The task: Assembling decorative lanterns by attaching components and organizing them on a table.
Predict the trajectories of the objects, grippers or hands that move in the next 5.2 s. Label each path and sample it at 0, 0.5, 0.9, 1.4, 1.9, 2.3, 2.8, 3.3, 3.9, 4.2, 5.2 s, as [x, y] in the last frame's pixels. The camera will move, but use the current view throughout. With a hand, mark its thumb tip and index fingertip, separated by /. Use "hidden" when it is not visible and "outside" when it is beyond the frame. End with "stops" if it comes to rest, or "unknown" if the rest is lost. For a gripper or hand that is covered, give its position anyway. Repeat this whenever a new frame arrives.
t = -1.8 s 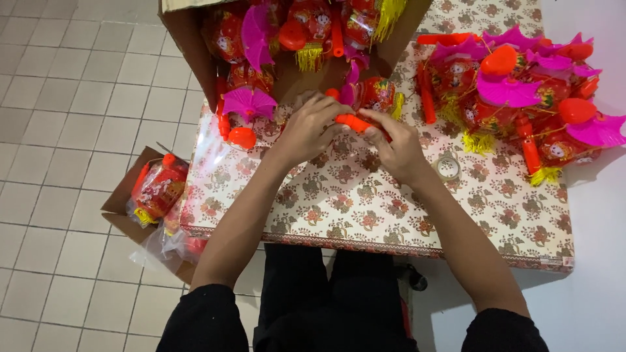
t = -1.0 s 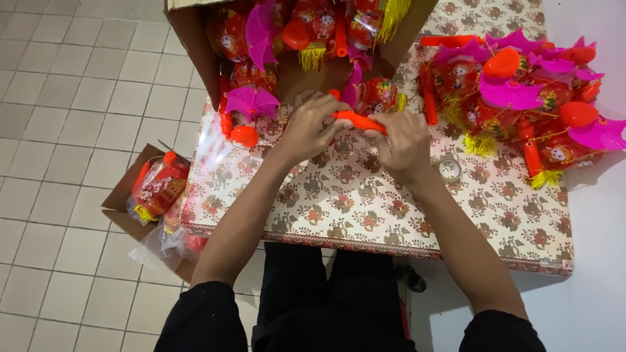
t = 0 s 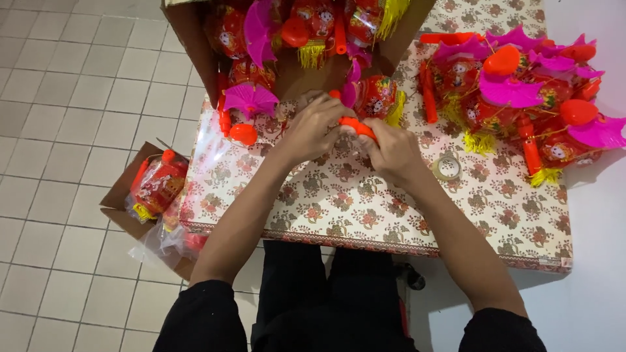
red lantern with pink roof and yellow tassel: [374, 96] [362, 105] [364, 132] [358, 98] [354, 97] [354, 100] [348, 93] [331, 119] [325, 122] [336, 110] [326, 107]
orange tube lantern handle: [360, 128] [381, 135] [435, 115] [425, 100] [401, 114] [410, 117] [401, 110] [398, 109] [378, 113] [372, 118] [369, 131]
left hand: [354, 132]/[358, 121] [331, 111]/[348, 92] [348, 154]/[359, 111] [338, 123]/[334, 99] [330, 119]/[330, 93] [332, 114]/[334, 95] [341, 107]/[331, 88] [344, 120]/[331, 108] [328, 92]/[311, 96] [362, 119]/[345, 112] [357, 116]/[364, 107]
right hand: [356, 138]/[360, 130] [392, 131]/[367, 129] [451, 112]/[414, 122] [427, 102]/[419, 93] [412, 111]/[392, 110] [429, 109]/[399, 116] [406, 106]/[392, 105] [405, 106]/[392, 103] [385, 118]/[371, 132] [379, 124]/[373, 134] [363, 133]/[376, 131]

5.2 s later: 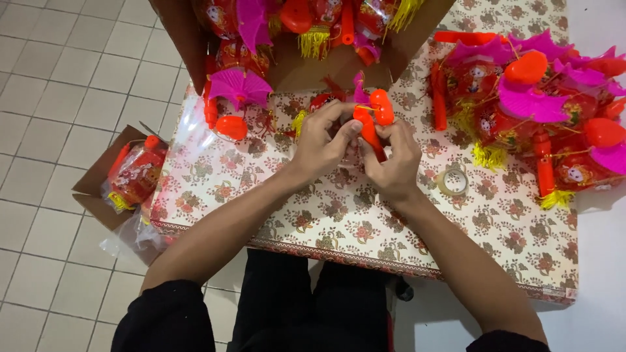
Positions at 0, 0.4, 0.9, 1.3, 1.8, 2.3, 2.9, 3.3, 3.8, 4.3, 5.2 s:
orange tube lantern handle: [370, 135] [370, 136] [363, 128] [365, 130] [364, 143] [362, 129] [352, 121] [353, 132] [361, 145] [361, 135] [360, 133]
left hand: [357, 117]/[366, 107] [366, 132]/[372, 108] [364, 127]/[368, 111] [360, 123]/[363, 108] [363, 135]/[374, 123] [363, 122]/[367, 105] [352, 109]/[352, 92] [351, 104]/[352, 88] [365, 134]/[369, 115] [368, 126]/[367, 107] [371, 128]/[365, 114]
right hand: [362, 137]/[377, 136] [362, 145]/[378, 136] [369, 139]/[352, 149] [368, 141]/[363, 142] [371, 129]/[349, 161] [363, 137]/[365, 153] [355, 138]/[357, 141] [364, 137]/[355, 159] [367, 140]/[344, 150] [348, 146]/[366, 137] [370, 135]/[360, 153]

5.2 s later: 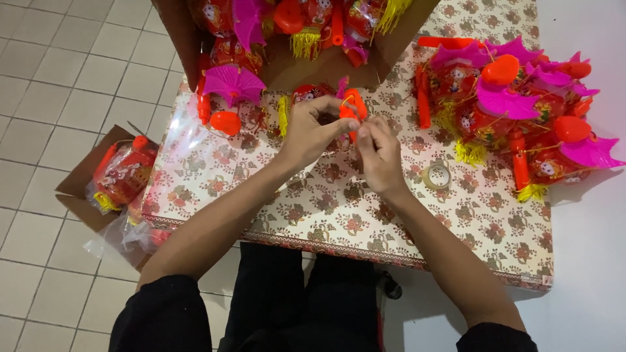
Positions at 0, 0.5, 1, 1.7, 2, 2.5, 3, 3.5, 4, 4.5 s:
orange tube lantern handle: [352, 127] [359, 133] [358, 141] [438, 137] [455, 177] [456, 181] [475, 185] [453, 184] [484, 176] [388, 151]
blue and white battery: hidden hidden [347, 128] [427, 125] [432, 146] [439, 174] stops
left hand: [363, 121]/[357, 109] [362, 127]/[357, 113] [353, 111]/[342, 94] [355, 107]/[349, 96] [357, 111]/[352, 101] [356, 111]/[350, 101] [354, 110]/[348, 100] [351, 109]/[350, 103] stops
right hand: [361, 129]/[352, 147] [346, 136]/[350, 132] [341, 140]/[360, 139] [419, 135]/[421, 123] [441, 175]/[446, 166] [445, 184]/[449, 171] [462, 187]/[468, 179] [446, 190]/[448, 175] [478, 185]/[478, 169] [375, 154]/[387, 137]

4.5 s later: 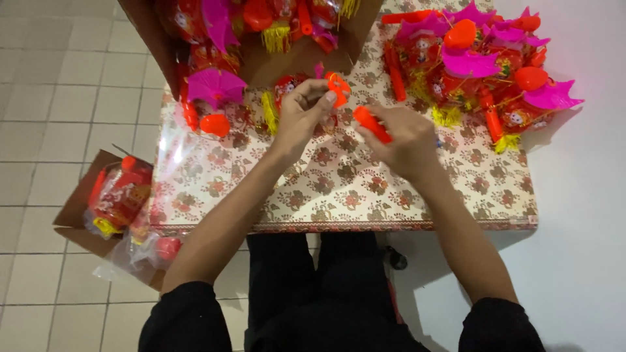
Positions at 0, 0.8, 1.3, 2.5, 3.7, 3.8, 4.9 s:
red lantern with pink roof and yellow tassel: [290, 93] [290, 93] [290, 93] [290, 93] [290, 93] [290, 93] [306, 93]
orange tube lantern handle: [373, 125] [336, 97] [341, 99] [343, 108] [342, 120] [342, 122] [374, 97]
left hand: [332, 95]/[333, 85] [326, 86]/[320, 86] [328, 88]/[323, 85] [331, 89]/[324, 75] [343, 98]/[342, 81] [343, 97]/[347, 87] [324, 113]/[302, 85]
right hand: [361, 130]/[370, 112] [341, 96]/[346, 99] [343, 99]/[339, 89] [330, 115]/[344, 100] [349, 106]/[337, 104] [351, 105]/[334, 113] [386, 77]/[357, 93]

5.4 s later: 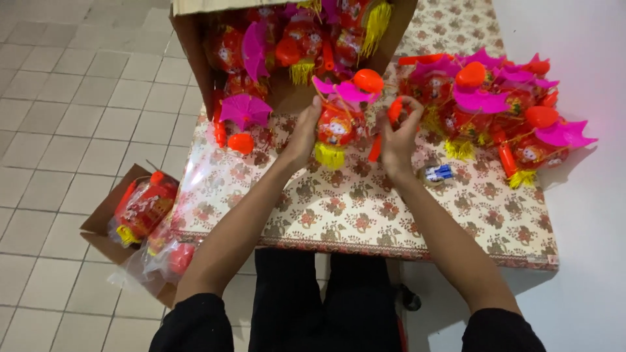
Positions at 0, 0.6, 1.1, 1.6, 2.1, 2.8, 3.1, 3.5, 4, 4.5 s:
red lantern with pink roof and yellow tassel: [339, 122] [352, 117] [350, 121] [337, 107] [350, 117] [343, 110] [339, 108] [333, 100] [348, 110] [337, 108]
orange tube lantern handle: [385, 129] hidden hidden hidden [327, 52] [327, 52] hidden hidden hidden hidden
left hand: [317, 99]/[341, 99] [349, 134]/[346, 100] [347, 156]/[335, 109] [354, 137]/[325, 87] [364, 149]/[337, 94] [363, 139]/[329, 91] [359, 133]/[323, 85] [351, 129]/[317, 81] [347, 150]/[339, 89] [326, 141]/[328, 84]
right hand: [382, 109]/[400, 99] [383, 130]/[394, 117] [382, 126]/[380, 126] [361, 126]/[367, 121] [362, 127]/[372, 107] [365, 127]/[366, 122] [353, 133]/[362, 123] [357, 131]/[363, 129] [378, 123]/[372, 104] [357, 139]/[353, 144]

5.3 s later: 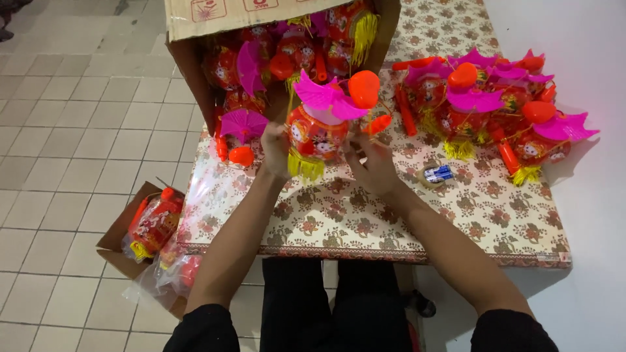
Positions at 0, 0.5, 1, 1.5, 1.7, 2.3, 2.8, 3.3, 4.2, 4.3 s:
red lantern with pink roof and yellow tassel: [319, 127] [325, 131] [331, 118] [325, 107] [329, 106] [322, 102] [333, 105] [336, 107] [337, 108] [331, 107]
left hand: [286, 125]/[305, 103] [295, 132]/[320, 116] [315, 143]/[322, 113] [317, 137]/[306, 99] [327, 138]/[310, 95] [322, 128]/[298, 90] [333, 138]/[310, 95] [338, 139]/[314, 94] [338, 136]/[312, 96] [336, 132]/[308, 93]
right hand: [347, 147]/[345, 144] [361, 138]/[353, 134] [358, 140]/[343, 138] [342, 151]/[336, 151] [343, 151]/[337, 149] [338, 150]/[339, 148] [343, 148]/[344, 151] [347, 143]/[344, 150] [334, 158]/[333, 167] [331, 161]/[333, 173]

